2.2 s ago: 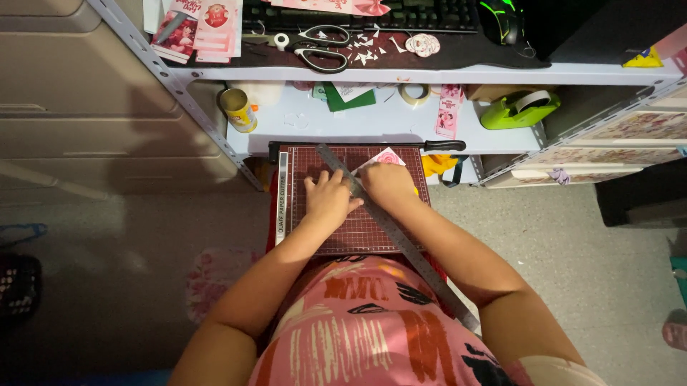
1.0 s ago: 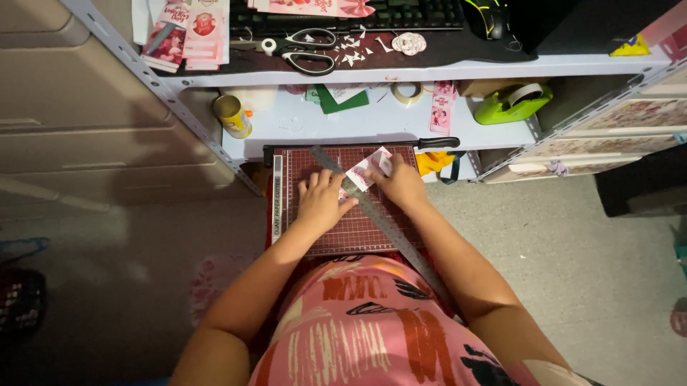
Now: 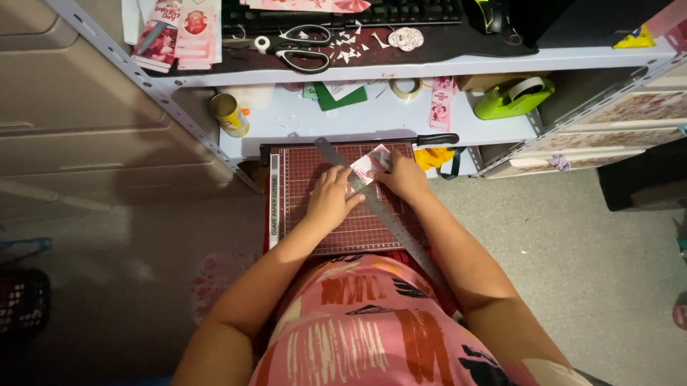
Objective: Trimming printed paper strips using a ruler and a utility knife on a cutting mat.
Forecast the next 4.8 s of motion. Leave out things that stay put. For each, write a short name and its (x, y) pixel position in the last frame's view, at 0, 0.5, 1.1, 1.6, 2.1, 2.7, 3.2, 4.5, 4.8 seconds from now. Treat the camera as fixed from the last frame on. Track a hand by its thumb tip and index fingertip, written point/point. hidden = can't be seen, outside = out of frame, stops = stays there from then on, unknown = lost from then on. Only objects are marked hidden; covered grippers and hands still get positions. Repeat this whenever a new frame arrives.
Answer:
pink paper strip with rose and cartoon couple: (353, 177) (352, 176) (354, 176) (345, 186) (336, 185) (337, 186) (337, 187) (340, 192) (342, 191)
left hand: (362, 199)/(350, 170) (354, 200)/(340, 177) (351, 197)/(344, 176) (333, 205)/(332, 185) (332, 201)/(311, 181) (335, 203)/(311, 175) (334, 202)/(308, 170) (338, 203)/(338, 180) (342, 200)/(337, 177)
right hand: (371, 176)/(388, 161) (366, 185)/(388, 161) (372, 192)/(387, 166) (372, 206)/(378, 181) (371, 200)/(381, 181) (371, 200)/(381, 182) (370, 200)/(381, 182) (371, 202)/(382, 185) (367, 210)/(378, 191)

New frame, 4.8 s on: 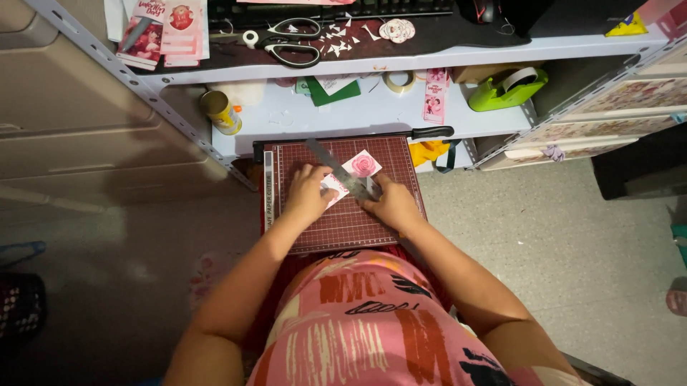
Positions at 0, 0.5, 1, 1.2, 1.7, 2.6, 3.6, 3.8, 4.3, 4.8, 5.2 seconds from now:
yellow utility knife: (384, 200) (396, 218) (397, 219) (397, 220) (395, 203) (381, 177) (386, 171) (388, 168) (386, 168) (394, 177) (402, 189)
left hand: (336, 195)/(330, 172) (353, 196)/(331, 171) (353, 194)/(331, 170) (353, 194)/(330, 169) (353, 195)/(332, 170) stops
right hand: (362, 205)/(372, 185) (371, 216)/(383, 197) (372, 219)/(385, 200) (373, 219)/(385, 202) (369, 191)/(378, 182) (360, 169)/(364, 165) (353, 164)/(352, 163) (356, 163)/(354, 164) (354, 164)/(353, 166) (364, 174)/(363, 173) (372, 183)/(371, 184)

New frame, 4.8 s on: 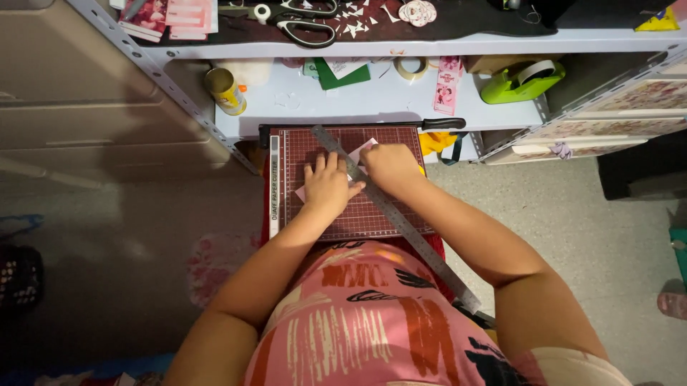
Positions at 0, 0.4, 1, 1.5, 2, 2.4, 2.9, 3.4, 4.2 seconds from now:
long steel ruler: (395, 218) (394, 217) (391, 207) (400, 198) (399, 198) (391, 203) stops
yellow utility knife: (404, 167) (412, 180) (395, 185) (399, 180) (397, 181) (385, 188) (382, 187) (381, 183) (386, 182)
pink paper strip with rose and cartoon couple: (342, 175) (342, 175) (336, 165) (335, 189) (330, 224) outside outside stops
pink paper strip with bow-shaped end: hidden hidden hidden hidden hidden outside outside outside (360, 28)
left hand: (362, 188)/(342, 163) (361, 188)/(341, 159) (333, 177)/(308, 137) (337, 238)/(331, 193) (323, 253)/(314, 249) outside outside outside (305, 65)/(299, 65)
right hand: (373, 163)/(372, 161) (381, 172)/(380, 173) (371, 194)/(390, 170) (377, 179)/(393, 166) (377, 179)/(391, 165) (367, 190)/(374, 165) (367, 188)/(379, 171) (369, 188)/(380, 175) (371, 189)/(383, 176)

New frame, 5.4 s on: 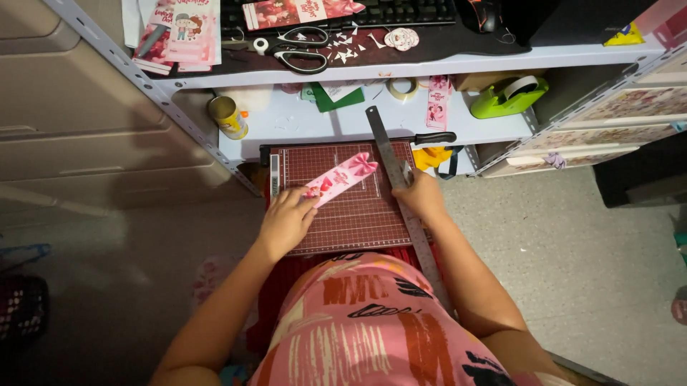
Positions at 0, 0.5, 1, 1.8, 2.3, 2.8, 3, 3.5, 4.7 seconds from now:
long steel ruler: (408, 207) (397, 210) (391, 224) (389, 223) stops
yellow utility knife: (414, 190) (407, 198) (398, 205) (392, 183) stops
pink paper strip with bow-shaped end: (333, 182) (348, 181) (356, 176) stops
left hand: (313, 212)/(318, 202) (332, 211)/(336, 198) (351, 196)/(344, 176) (368, 199)/(348, 168) stops
right hand: (393, 191)/(407, 180) (390, 194)/(393, 189) (375, 198)/(375, 194) (372, 177)/(380, 164) stops

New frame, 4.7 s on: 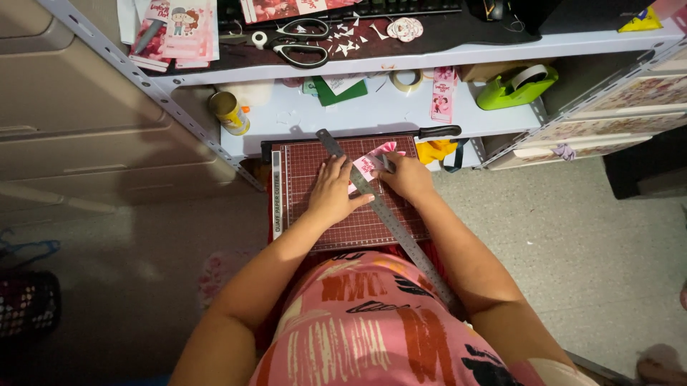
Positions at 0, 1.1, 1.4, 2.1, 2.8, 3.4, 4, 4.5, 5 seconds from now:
long steel ruler: (389, 219) (388, 220) (388, 219) (390, 221) (391, 222) (389, 220) (394, 217) (405, 210) (407, 210)
left hand: (373, 199)/(351, 164) (373, 201)/(349, 164) (373, 201)/(349, 164) (370, 203)/(349, 166) (370, 204)/(348, 167) (372, 205)/(347, 165) (383, 201)/(357, 158) (393, 194)/(366, 153) (395, 191)/(369, 151)
right hand: (376, 174)/(384, 155) (370, 169)/(371, 161) (368, 168)/(370, 160) (365, 165)/(368, 164) (380, 181)/(381, 179) (387, 166)/(394, 160) (382, 169)/(396, 151) stops

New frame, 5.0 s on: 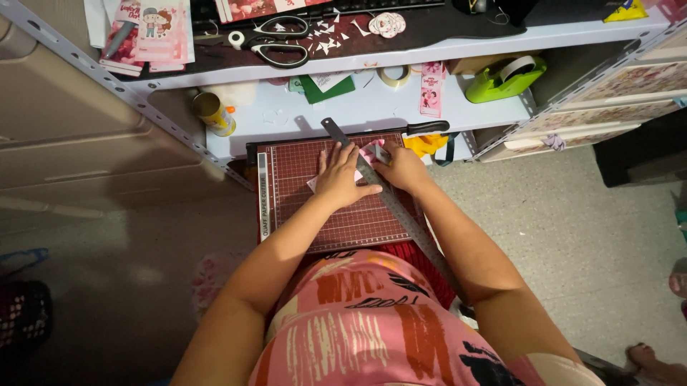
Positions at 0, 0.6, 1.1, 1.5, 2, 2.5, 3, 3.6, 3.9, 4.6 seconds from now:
yellow utility knife: (397, 167) (401, 165) (403, 170) (403, 169) (397, 162) (393, 161) hidden hidden hidden (385, 187)
left hand: (384, 190)/(357, 149) (382, 191)/(362, 152) (382, 191)/(362, 153) (382, 193)/(354, 152) (383, 194)/(354, 152) (381, 193)/(353, 152) (378, 194)/(353, 154) (377, 196)/(351, 155) (377, 196)/(352, 154) (343, 153)/(331, 130)
right hand: (372, 166)/(381, 149) (374, 159)/(382, 150) (375, 160)/(385, 149) (381, 157)/(379, 150) (376, 159)/(373, 149) (372, 158)/(372, 147) (368, 157)/(370, 157) (380, 166)/(385, 168) (385, 174)/(388, 174) (379, 154)/(375, 154)

